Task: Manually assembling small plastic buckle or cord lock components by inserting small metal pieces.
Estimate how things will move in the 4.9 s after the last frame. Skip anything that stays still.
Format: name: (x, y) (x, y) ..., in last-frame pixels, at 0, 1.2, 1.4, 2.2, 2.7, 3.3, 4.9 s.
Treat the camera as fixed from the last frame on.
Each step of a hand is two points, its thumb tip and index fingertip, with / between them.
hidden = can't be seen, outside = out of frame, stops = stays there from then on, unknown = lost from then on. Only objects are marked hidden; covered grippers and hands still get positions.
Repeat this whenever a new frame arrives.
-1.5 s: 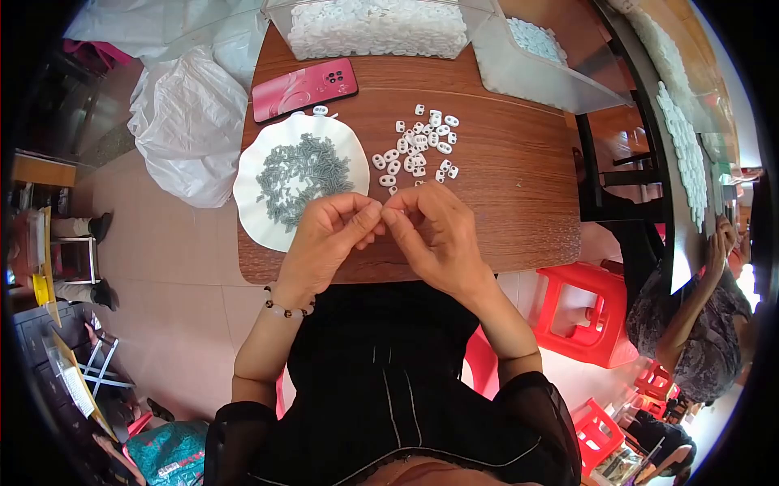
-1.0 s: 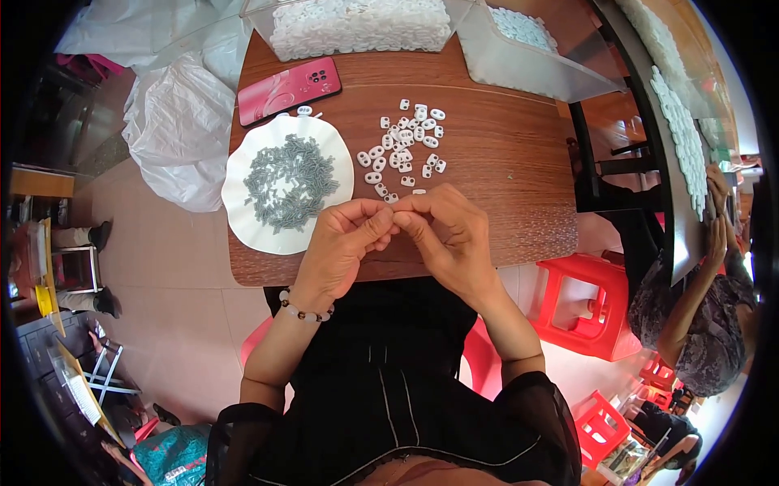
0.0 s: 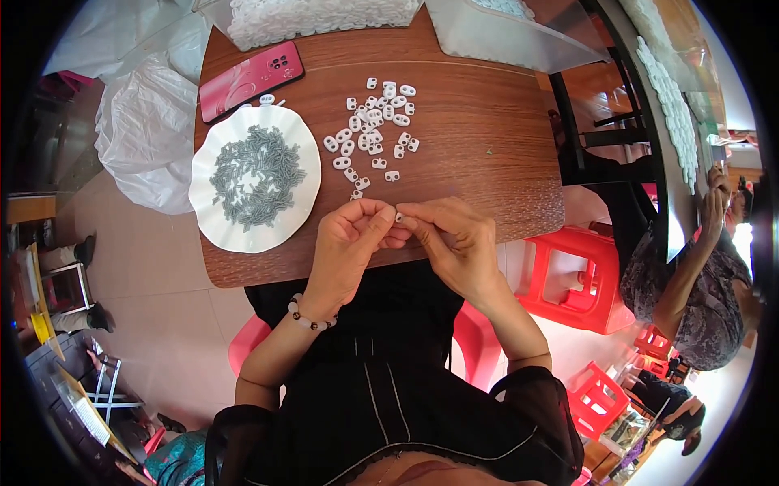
white two-hole cord lock plunger: (399, 216) (411, 215) (409, 216) (406, 222) (415, 209) hidden (458, 214)
small metal spring: hidden hidden hidden hidden (404, 213) hidden (449, 217)
white oval cord lock housing: (398, 101) (398, 101) (398, 101) (398, 101) (398, 101) (398, 101) (436, 208)
left hand: (387, 210)/(398, 213) (396, 219)/(401, 219) (397, 221)/(400, 220) (396, 225)/(398, 226) (379, 210)/(390, 212) (380, 141)/(381, 124) (426, 202)/(434, 202)
right hand: (413, 220)/(408, 209) (417, 223)/(417, 224) (415, 224)/(415, 225) (412, 230)/(414, 232) (420, 217)/(421, 220) unknown

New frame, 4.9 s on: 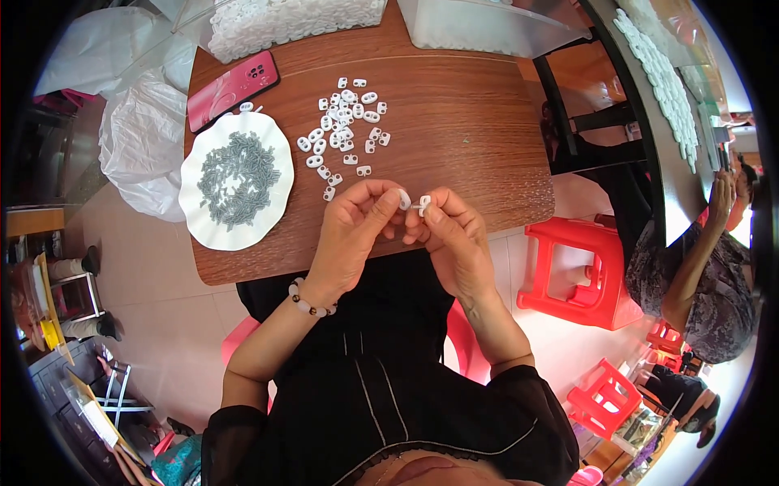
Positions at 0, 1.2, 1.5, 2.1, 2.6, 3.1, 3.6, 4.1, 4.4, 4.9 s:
white two-hole cord lock plunger: (425, 203) (447, 175) (446, 180) (408, 208) (408, 207) (406, 206) (400, 209) (400, 229) (406, 237) (406, 235)
small metal spring: (415, 207) (438, 176) (436, 181) (397, 211) (396, 208) (395, 208) hidden hidden hidden hidden
white oval cord lock housing: (404, 199) (398, 175) (396, 169) (383, 208) (385, 207) (384, 206) (385, 211) (388, 226) stops
left hand: (393, 193)/(404, 194) (400, 137)/(395, 124) (391, 167)/(395, 161) (371, 204)/(385, 195) (371, 204)/(385, 195) (373, 204)/(384, 196) (377, 211)/(386, 199) (379, 223)/(387, 209) (382, 228)/(389, 215) (383, 225)/(387, 219)
right hand: (434, 209)/(420, 211) (457, 177)/(447, 183) (454, 184)/(444, 188) (416, 213)/(412, 216) (413, 211)/(412, 215) (411, 211)/(410, 216) (406, 215)/(406, 217) (397, 240)/(397, 212) (394, 252)/(387, 203) (398, 250)/(406, 217)

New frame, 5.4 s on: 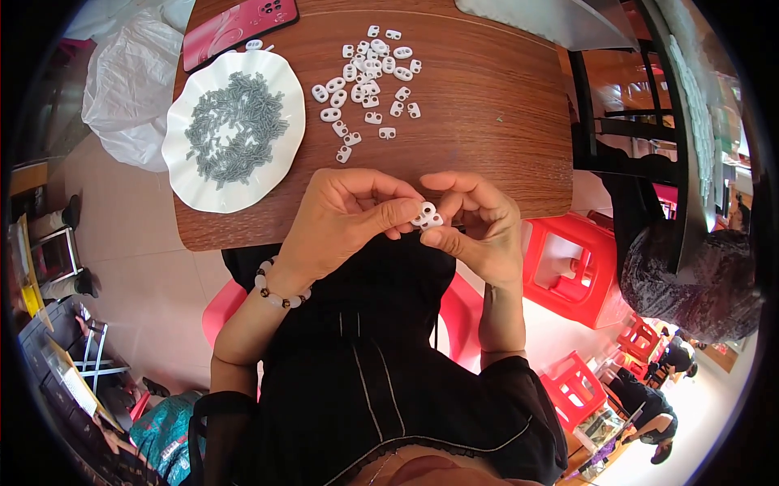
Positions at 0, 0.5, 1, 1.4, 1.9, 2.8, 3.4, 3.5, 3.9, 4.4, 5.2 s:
white two-hole cord lock plunger: (435, 220) (434, 217) (430, 220) (429, 225) (424, 229) (421, 229) (421, 229) (421, 228) (421, 231) (420, 230) (418, 208)
left hand: (414, 206)/(417, 201) (410, 202)/(419, 209) (413, 208)/(420, 215) (418, 213)/(422, 216) (409, 214)/(415, 221) (408, 218)/(413, 224) (405, 218)/(413, 223) (406, 219)/(415, 223) (406, 223)/(415, 227) (406, 223)/(414, 229) (400, 200)/(411, 203)
right hand: (422, 237)/(431, 180) (421, 233)/(425, 189) (419, 234)/(420, 193) (412, 242)/(416, 192) (407, 250)/(404, 199) (402, 238)/(402, 201) (402, 234)/(404, 190) (401, 237)/(405, 187) (402, 236)/(399, 206) (403, 230)/(405, 204) (411, 221)/(402, 174)

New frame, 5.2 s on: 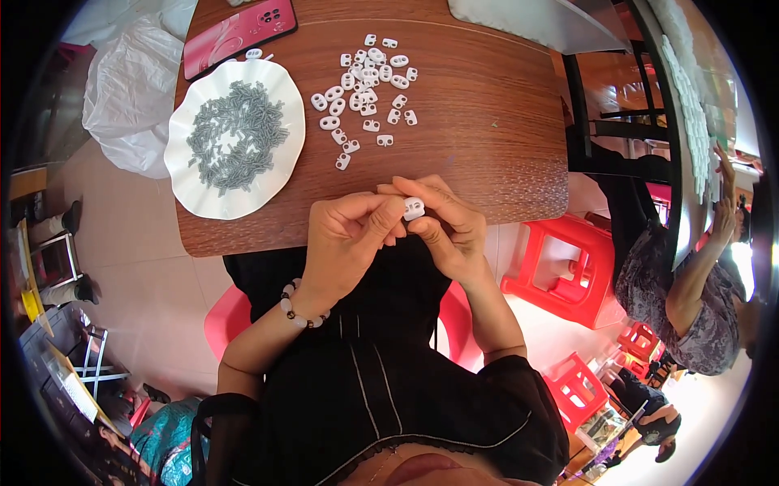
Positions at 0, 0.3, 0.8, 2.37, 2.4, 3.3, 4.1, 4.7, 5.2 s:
white two-hole cord lock plunger: (415, 213) (412, 209) (404, 200) hidden hidden hidden hidden hidden hidden
white two-hole cord lock plunger: (411, 74) (411, 74) (411, 74) (409, 74) (410, 75) (408, 132) (340, 143) hidden hidden
left hand: (398, 205)/(409, 207) (396, 201)/(406, 204) (388, 190)/(400, 203) (388, 192)/(401, 207) (390, 193)/(403, 207) (228, 141)/(223, 130) (228, 136)/(225, 135) (252, 146)/(246, 145) (235, 138)/(255, 152)
right hand: (409, 225)/(399, 179) (407, 218)/(398, 178) (399, 209)/(393, 177) (427, 77)/(420, 66) (427, 78)/(421, 67) (419, 137)/(426, 134) (350, 147)/(350, 143) (270, 143)/(277, 144) (268, 141)/(271, 132)

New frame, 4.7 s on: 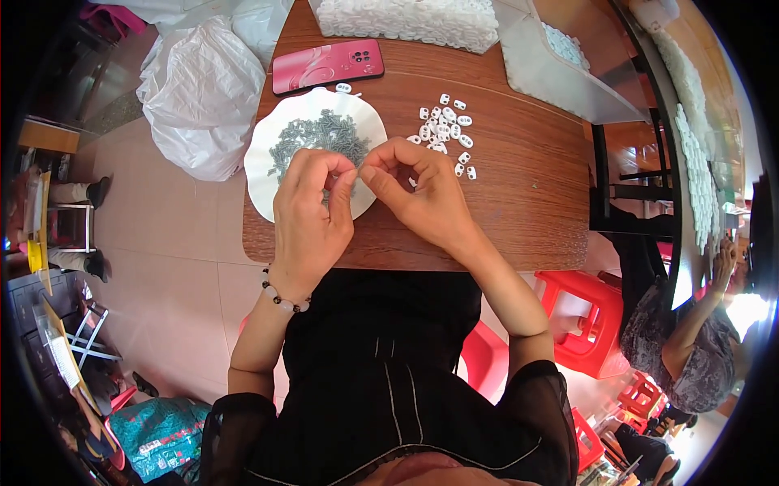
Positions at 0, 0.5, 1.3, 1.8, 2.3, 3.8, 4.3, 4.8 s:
small metal spring: hidden hidden (360, 166) (417, 212) (442, 225) hidden hidden (444, 228)
left hand: (351, 172)/(345, 170) (336, 161)/(348, 178) (349, 168)/(351, 165) (407, 213)/(412, 219) (431, 225)/(433, 224) (434, 236)/(433, 238) (432, 234)/(434, 239) (416, 213)/(424, 207)
right hand: (368, 173)/(370, 176) (365, 171)/(369, 165) (376, 172)/(381, 167) (428, 219)/(430, 217) (456, 231)/(453, 220) (451, 239)/(450, 234) (449, 238)/(447, 233) (460, 234)/(459, 228)

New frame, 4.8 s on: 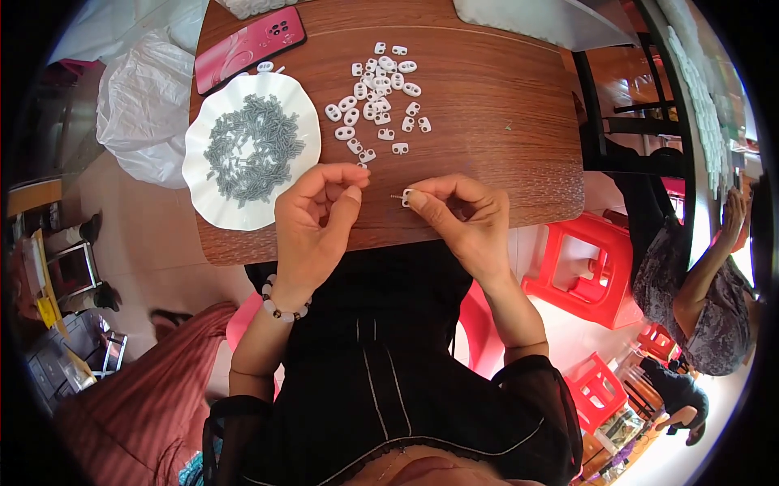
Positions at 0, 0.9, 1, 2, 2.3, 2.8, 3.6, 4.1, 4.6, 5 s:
white two-hole cord lock plunger: (408, 198) (451, 203) (451, 202) (424, 213) (419, 212) (416, 208) (411, 225) (415, 241) (411, 238) (414, 234)
small metal spring: (396, 197) (439, 200) (439, 200) (413, 207) (408, 207) (406, 203) hidden hidden hidden hidden
white oval cord lock housing: (407, 67) (406, 66) (406, 63) (396, 197) (394, 195) (394, 196) (401, 215) (407, 231) (413, 228) (413, 223)
left hand: (356, 187)/(366, 177) (406, 53)/(404, 44) (405, 59)/(403, 48) (380, 193)/(397, 186) (378, 193)/(393, 183) (379, 197)/(394, 184) (386, 215)/(398, 204) (399, 227)/(403, 235) (399, 222)/(408, 239) (395, 216)/(411, 232)
right hand: (416, 200)/(415, 193) (459, 204)/(455, 198) (459, 204)/(456, 198) (436, 211)/(433, 216) (429, 210)/(430, 216) (425, 209)/(428, 215) (416, 232)/(414, 201) (420, 250)/(394, 209) (415, 247)/(398, 210) (406, 245)/(399, 198)

